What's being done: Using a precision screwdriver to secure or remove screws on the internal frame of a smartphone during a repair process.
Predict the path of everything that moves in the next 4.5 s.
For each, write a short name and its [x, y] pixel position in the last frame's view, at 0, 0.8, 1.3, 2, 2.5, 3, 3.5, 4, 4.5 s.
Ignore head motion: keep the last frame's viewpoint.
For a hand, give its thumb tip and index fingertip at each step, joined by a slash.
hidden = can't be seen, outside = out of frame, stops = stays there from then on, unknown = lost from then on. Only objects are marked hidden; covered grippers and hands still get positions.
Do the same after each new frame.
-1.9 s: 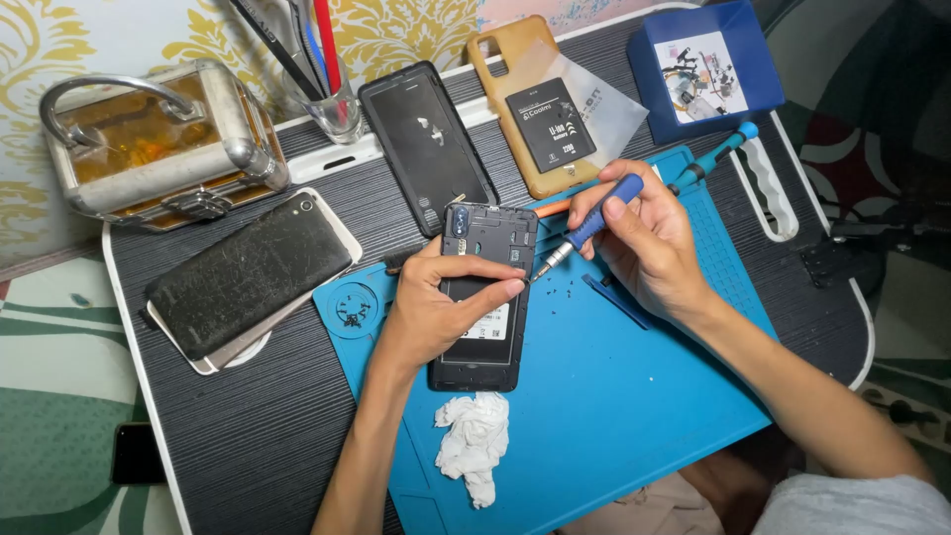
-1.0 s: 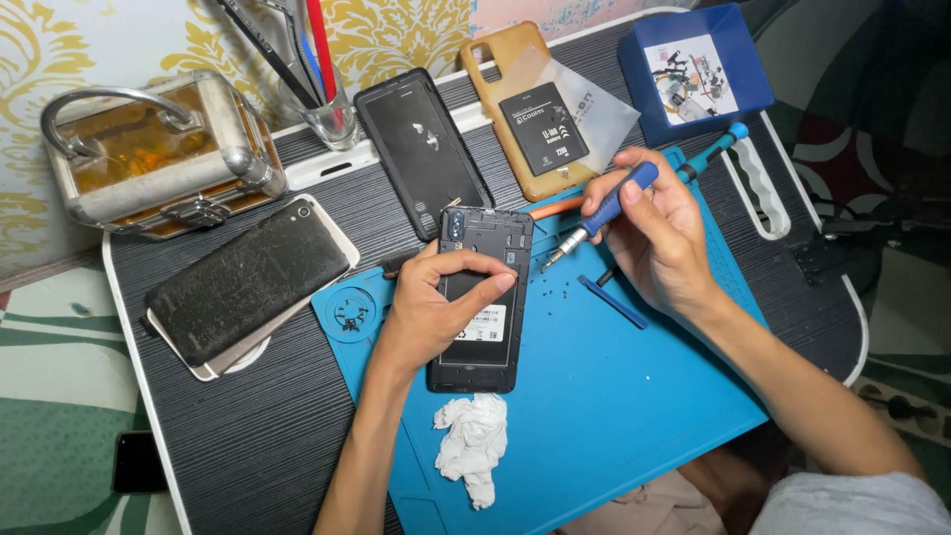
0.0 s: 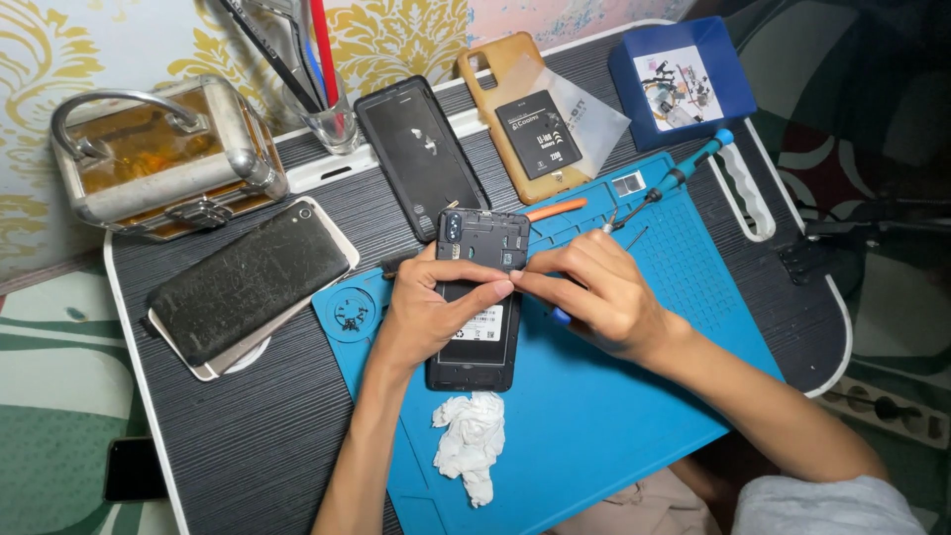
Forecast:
blue-handled precision screwdriver: [565, 311] [569, 335] [577, 335] [579, 338] [599, 306] [610, 302] [547, 327] [531, 325] [525, 330]
black smartphone with exposed internal frame: [477, 299] [479, 306] [483, 310] stops
left hand: [516, 288]/[514, 278] [520, 320]/[510, 298] [518, 305]/[512, 294] [520, 305]/[523, 288] [509, 286]/[515, 261] [517, 288]/[519, 257] [512, 285]/[522, 274] [522, 299]/[523, 285] [520, 297]/[519, 298]
right hand: [537, 293]/[512, 277] [545, 323]/[519, 303] [532, 299]/[528, 304] [527, 300]/[529, 308] [564, 294]/[590, 299] [574, 288]/[585, 293] [517, 435]/[551, 409] [503, 445]/[537, 407] [497, 454]/[536, 411]

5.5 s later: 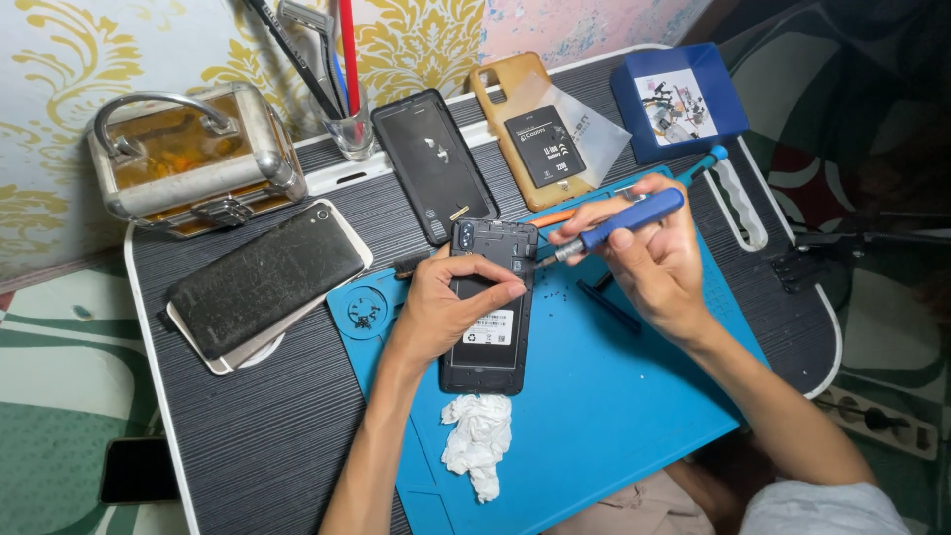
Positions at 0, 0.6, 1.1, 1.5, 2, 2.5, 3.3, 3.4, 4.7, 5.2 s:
blue-handled precision screwdriver: [612, 227] [601, 252] [602, 262] [598, 265] [597, 264] [600, 256] [607, 196] [591, 199] [573, 223] [569, 227]
left hand: [527, 292]/[521, 280] [530, 306]/[523, 286] [531, 311]/[522, 287] [531, 313]/[522, 287] [530, 315]/[520, 286] [531, 318]/[520, 285] [503, 264]/[447, 176] [498, 267]/[445, 193] [499, 266]/[489, 214] [499, 266]/[489, 215]
right hand: [621, 232]/[640, 189] [605, 247]/[621, 224] [600, 264]/[615, 239] [593, 267]/[608, 245] [585, 267]/[604, 241] [591, 260]/[608, 234] [593, 203]/[632, 172] [571, 204]/[611, 172] [546, 229]/[576, 206] [540, 234]/[573, 212]

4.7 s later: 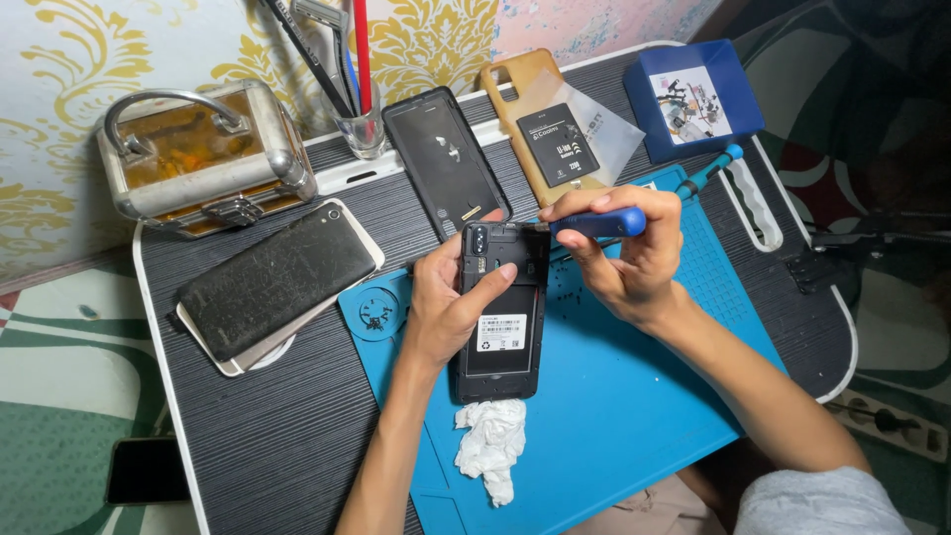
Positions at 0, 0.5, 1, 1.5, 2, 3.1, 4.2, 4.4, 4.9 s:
blue-handled precision screwdriver: [591, 224] [587, 229] [581, 221] [584, 220] [589, 222] [583, 226] [571, 208] stops
left hand: [513, 268]/[501, 214] [513, 267]/[501, 215] [517, 271]/[507, 220] [514, 269]/[507, 222] [514, 270]/[508, 225] [519, 270]/[512, 229] [515, 267]/[509, 253] [514, 267]/[506, 261] [516, 266]/[514, 247]
right hand: [563, 231]/[595, 207] [558, 236]/[592, 213] [550, 232]/[579, 186] [577, 240]/[601, 203] [604, 236]/[597, 212] [565, 264]/[580, 220] [563, 251]/[561, 173] [589, 222]/[587, 206] [545, 217]/[605, 203]

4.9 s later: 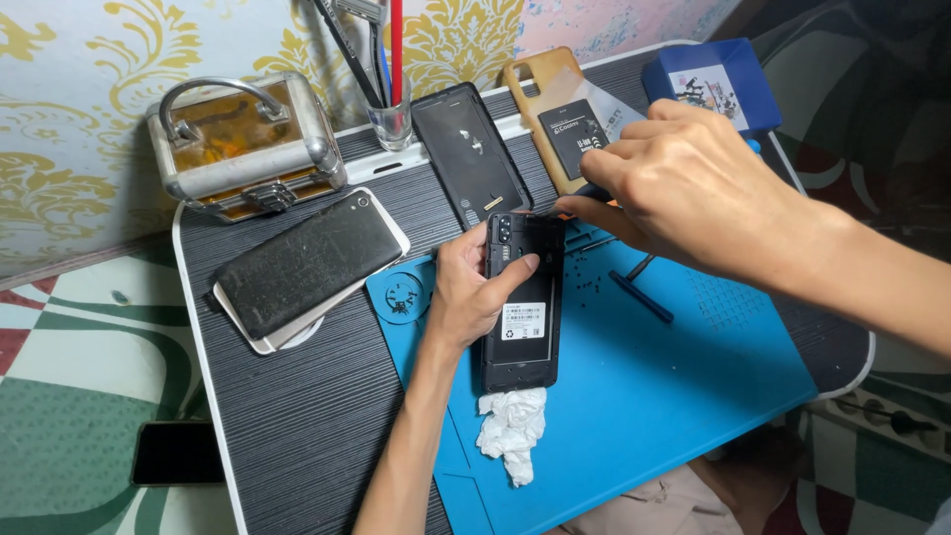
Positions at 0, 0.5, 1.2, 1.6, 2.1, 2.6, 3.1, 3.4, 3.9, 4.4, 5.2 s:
blue-handled precision screwdriver: [590, 195] [574, 206] [591, 204] [567, 209] [576, 204] [591, 195] [583, 208] [584, 202] [589, 202] [579, 204] [588, 204]
right hand: [567, 208]/[626, 194] [588, 204]/[600, 191] [588, 239]/[581, 167] [574, 200]/[585, 188] [565, 222]/[600, 199] [573, 221]/[604, 179] [574, 225]/[605, 210] [568, 223]/[612, 199] [600, 240]/[589, 180] [568, 225]/[614, 204] [573, 234]/[586, 186]

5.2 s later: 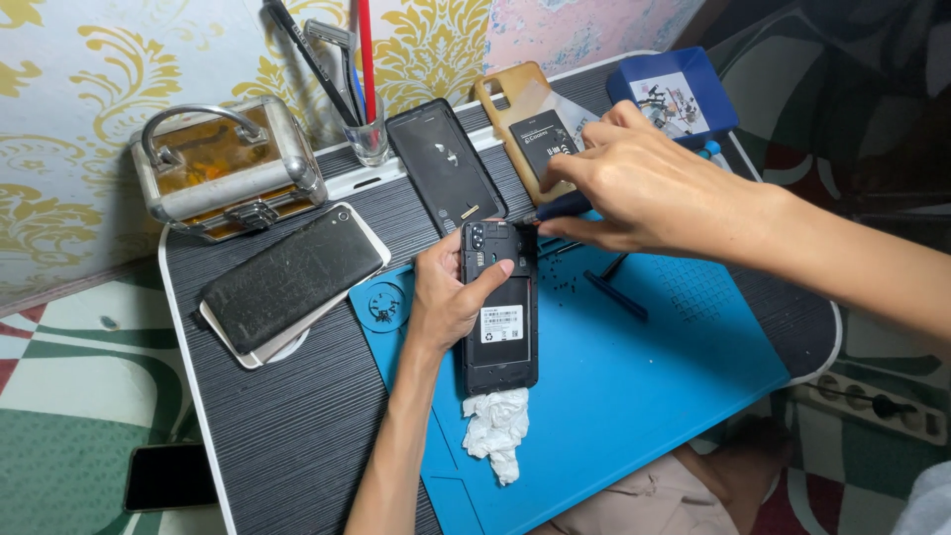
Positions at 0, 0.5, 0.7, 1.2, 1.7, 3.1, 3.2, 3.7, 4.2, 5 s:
blue-handled precision screwdriver: [562, 207] [560, 204] [562, 203] [616, 186] [603, 202] [573, 258] [576, 253] [587, 241] [580, 257] [598, 221]
left hand: [512, 263]/[507, 234] [511, 262]/[503, 229] [513, 260]/[506, 237] [516, 266]/[508, 226] [518, 267]/[507, 222] [518, 264]/[506, 216] [517, 263]/[501, 213] [518, 265]/[498, 209] [519, 265]/[497, 210] [525, 254]/[529, 242]
right hand: [549, 236]/[559, 190] [547, 228]/[564, 200] [543, 224]/[560, 195] [592, 207]/[589, 194] [570, 238]/[556, 198] [562, 271]/[569, 266] [564, 269]/[573, 267] [573, 262]/[572, 254] [569, 271]/[561, 265] [563, 253]/[562, 244]

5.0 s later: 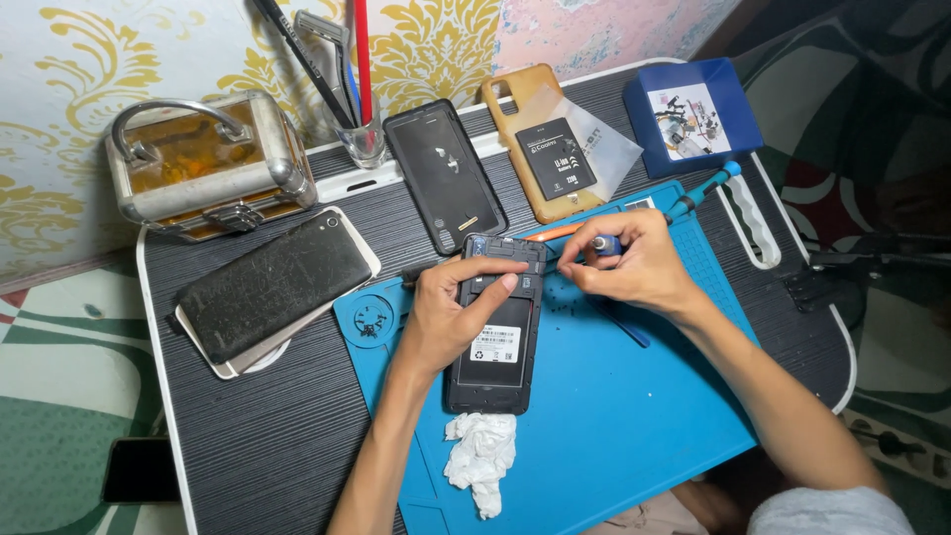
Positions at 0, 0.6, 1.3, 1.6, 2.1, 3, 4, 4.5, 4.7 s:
blue-handled precision screwdriver: [605, 245] [578, 268] [610, 275] [604, 283] [600, 286] [601, 258] [602, 209] [567, 206] [565, 206]
left hand: [523, 279]/[529, 266] [520, 278]/[522, 269] [522, 280]/[524, 276] [522, 281]/[523, 277] [522, 281]/[524, 277] [521, 281]/[522, 275] [504, 270]/[497, 253] [510, 273]/[494, 223] [513, 270]/[499, 222]
right hand: [565, 276]/[564, 267] [524, 272]/[528, 272] [588, 276]/[582, 267] [583, 282]/[579, 280] [580, 283]/[576, 281] [576, 276]/[602, 243] [579, 220]/[596, 192] [542, 222]/[554, 194] [538, 222]/[551, 198]

